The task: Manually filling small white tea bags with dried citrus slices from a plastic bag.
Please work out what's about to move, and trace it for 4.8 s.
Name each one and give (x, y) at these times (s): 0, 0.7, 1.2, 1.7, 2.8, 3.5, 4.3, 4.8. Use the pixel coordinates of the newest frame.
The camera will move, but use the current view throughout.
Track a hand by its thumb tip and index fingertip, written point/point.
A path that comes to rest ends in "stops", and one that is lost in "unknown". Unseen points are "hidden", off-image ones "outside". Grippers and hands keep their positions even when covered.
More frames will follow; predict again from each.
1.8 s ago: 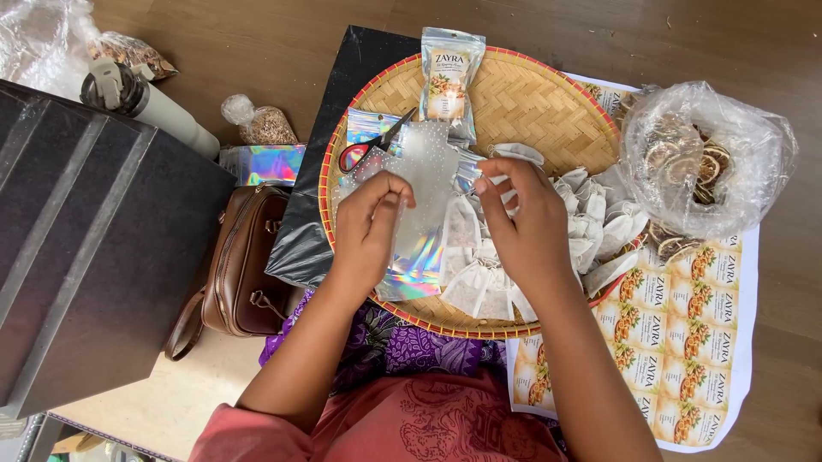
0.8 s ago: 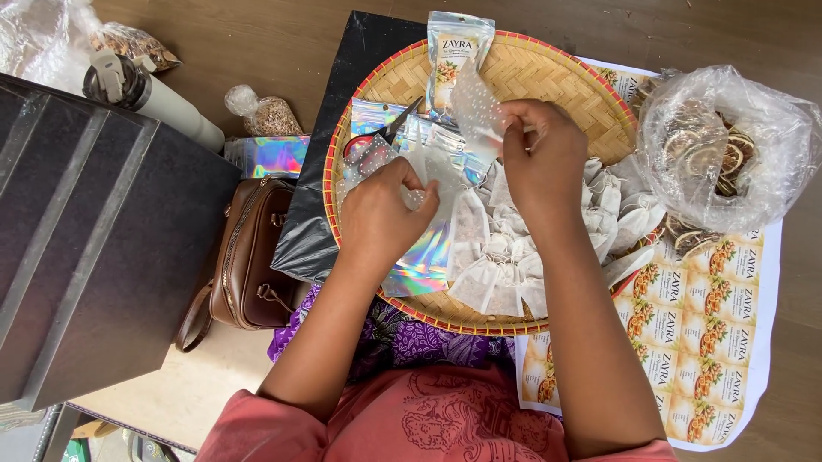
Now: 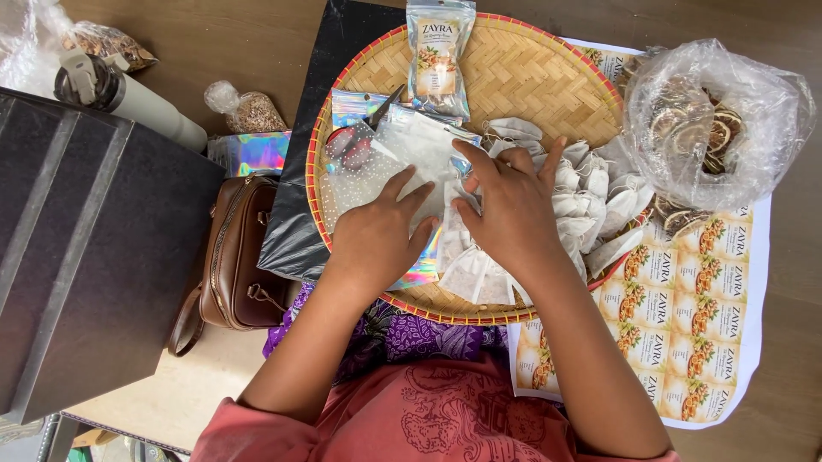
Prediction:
clear dotted plastic sachet: hidden hidden (510, 214) (505, 222) (501, 235) (500, 243) (494, 246) (490, 252)
left hand: (429, 223)/(427, 191) (444, 214)/(432, 178) (501, 195)/(508, 169) (514, 233)/(516, 222) (501, 252)/(508, 236) (500, 236)/(501, 227) (505, 252)/(511, 228) (506, 241)/(503, 246)
right hand: (462, 204)/(461, 147) (486, 202)/(495, 202) (513, 239)/(518, 225) (528, 244)/(546, 232) (516, 244)/(528, 229) (514, 250)/(524, 249) (524, 246)/(537, 234) (520, 251)/(523, 244)

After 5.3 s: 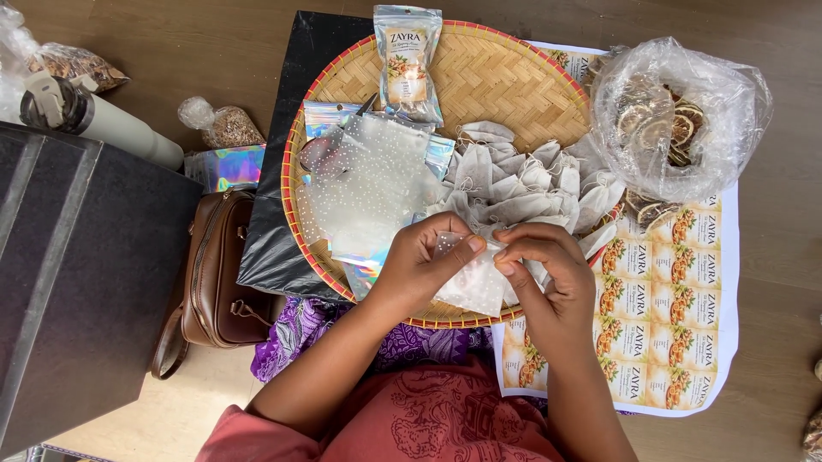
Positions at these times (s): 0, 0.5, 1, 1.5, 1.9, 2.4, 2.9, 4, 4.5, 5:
clear dotted plastic sachet: (470, 267) (472, 250) (476, 259) (475, 264) (473, 250) (472, 241) (421, 185) (460, 213) (463, 220) (469, 221)
small white tea bag: hidden hidden hidden hidden hidden hidden hidden (502, 238) (529, 217) (525, 228)
left hand: (475, 238)/(472, 253) (458, 222)/(457, 228) (466, 231)/(461, 234) (458, 240)/(462, 243) (455, 233)/(455, 246) (468, 233)/(462, 237) (402, 180)/(403, 182) (450, 216)/(440, 224) (458, 232)/(451, 235) (465, 238)/(458, 235)
right hand: (505, 256)/(501, 259) (491, 259)/(525, 245) (502, 252)/(503, 248) (520, 264)/(515, 266) (530, 254)/(523, 255) (492, 247)/(504, 239) (488, 214)/(489, 194) (500, 238)/(504, 226) (543, 225)/(564, 213) (534, 232)/(562, 230)

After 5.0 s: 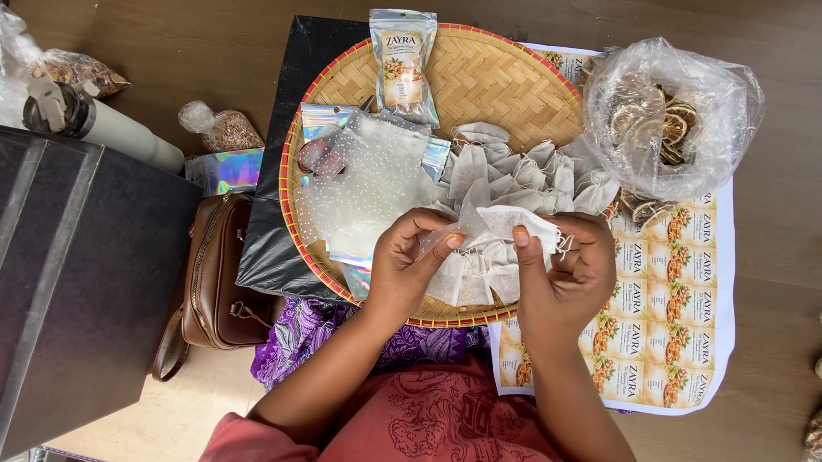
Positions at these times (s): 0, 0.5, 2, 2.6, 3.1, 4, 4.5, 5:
clear dotted plastic sachet: (462, 221) (471, 228) (477, 237) (471, 240) (469, 240) (467, 231) (482, 232) (484, 230)
small white tea bag: (516, 227) (510, 223) (477, 247) (468, 249) (467, 250) (465, 244) (480, 241) (475, 238)
left hand: (458, 238)/(452, 235) (457, 235)/(453, 232) (473, 254)/(482, 213) (458, 234)/(482, 217) (457, 230)/(483, 216) (452, 228)/(470, 186) (486, 254)/(474, 191) (480, 251)/(475, 198)
right hand: (525, 232)/(552, 230) (513, 223)/(544, 219) (502, 236)/(473, 221) (466, 243)/(472, 238) (459, 248)/(479, 232) (473, 241)/(488, 207) (503, 227)/(505, 218) (496, 233)/(495, 228)

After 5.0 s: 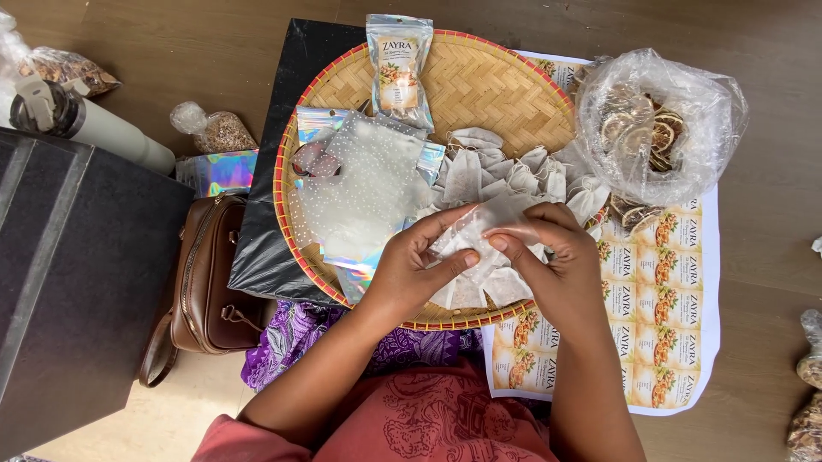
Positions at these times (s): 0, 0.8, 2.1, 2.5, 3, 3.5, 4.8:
dried citrus slice: hidden hidden (527, 201) (508, 223) (490, 232) (486, 233) (472, 237)
left hand: (478, 254)/(473, 202) (484, 243)/(479, 201) (474, 255)/(473, 214) (469, 249)/(467, 212) (465, 247)/(465, 213) (471, 246)/(469, 190) (463, 232)/(471, 198)
right hand: (493, 236)/(492, 231) (654, 148)/(665, 118) (536, 205)/(537, 183) (525, 218)/(521, 201) (499, 231)/(501, 213) (495, 226)/(492, 215) (482, 235)/(484, 225)

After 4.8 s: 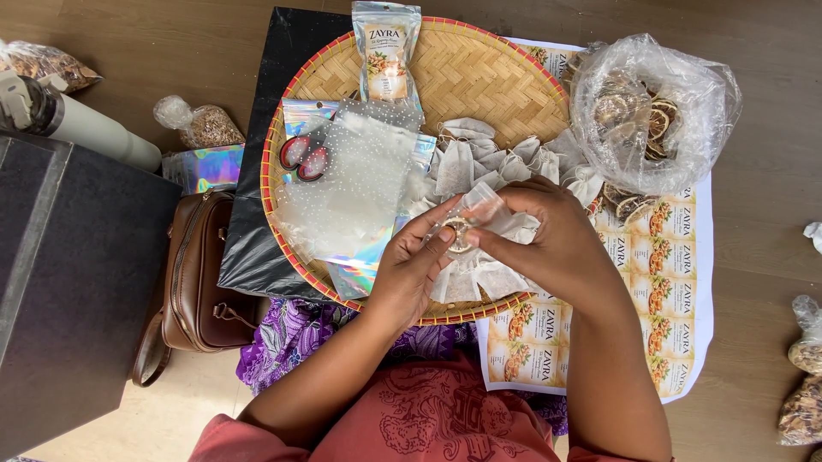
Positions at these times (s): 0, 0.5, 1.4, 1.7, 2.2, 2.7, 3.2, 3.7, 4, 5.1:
clear dotted plastic sachet: (467, 225) (461, 230) (447, 226) (452, 218) (465, 240) (452, 233) (458, 239) (459, 252) (453, 247) (466, 228)
small white tea bag: (464, 236) (461, 240) (449, 234) (452, 228) (463, 251) (453, 240) (458, 245) (459, 256) (454, 259) (464, 232)
dried citrus slice: (459, 235) (460, 244) (449, 239) (452, 238) (460, 258) (448, 247) (454, 255) (452, 264) (449, 270) (461, 232)
left hand: (449, 230)/(458, 195) (452, 229)/(461, 198) (434, 218)/(446, 207) (427, 213)/(444, 201) (457, 224)/(468, 207) (435, 216)/(448, 204) (439, 230)/(442, 228) (443, 236)/(457, 210) (427, 223)/(437, 201) (465, 208)/(464, 201)
right hand: (469, 234)/(470, 223) (468, 228)/(469, 226) (473, 238)/(480, 222) (491, 220)/(503, 199) (465, 247)/(463, 220) (475, 234)/(475, 224) (485, 231)/(488, 224) (490, 241)/(480, 229) (482, 250)/(478, 234) (476, 225)/(486, 191)

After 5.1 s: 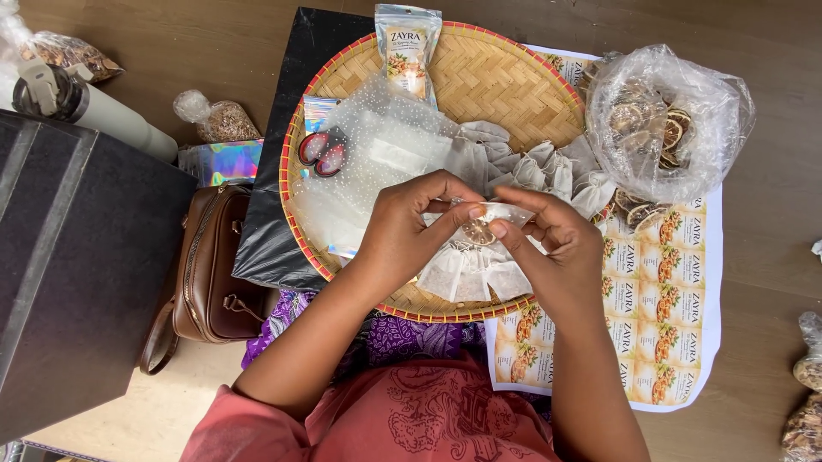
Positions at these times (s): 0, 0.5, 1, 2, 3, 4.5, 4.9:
clear dotted plastic sachet: (483, 226) (478, 211) (444, 221) (439, 217) (438, 216) hidden hidden
small white tea bag: (480, 230) (477, 215) (444, 223) (439, 220) (438, 218) hidden hidden
dried citrus slice: (478, 230) (474, 215) (441, 224) (436, 216) (437, 218) hidden hidden
clear dotted plastic sachet: hidden hidden hidden hidden (414, 155) (466, 228) (460, 228)
stack of clear dotted sachets: (376, 160) (376, 160) (376, 160) (376, 160) (361, 142) (372, 165) (372, 165)
left hand: (482, 206)/(482, 199) (475, 193)/(474, 187) (438, 201)/(442, 178) (422, 219)/(438, 206) (406, 162)/(408, 156) (466, 248)/(460, 244) (466, 246)/(457, 238)
right hand: (493, 224)/(503, 191) (501, 207)/(504, 202) (483, 229)/(486, 209) (461, 244)/(454, 228) (497, 230)/(491, 208) (507, 228)/(483, 234) (473, 245)/(475, 237)

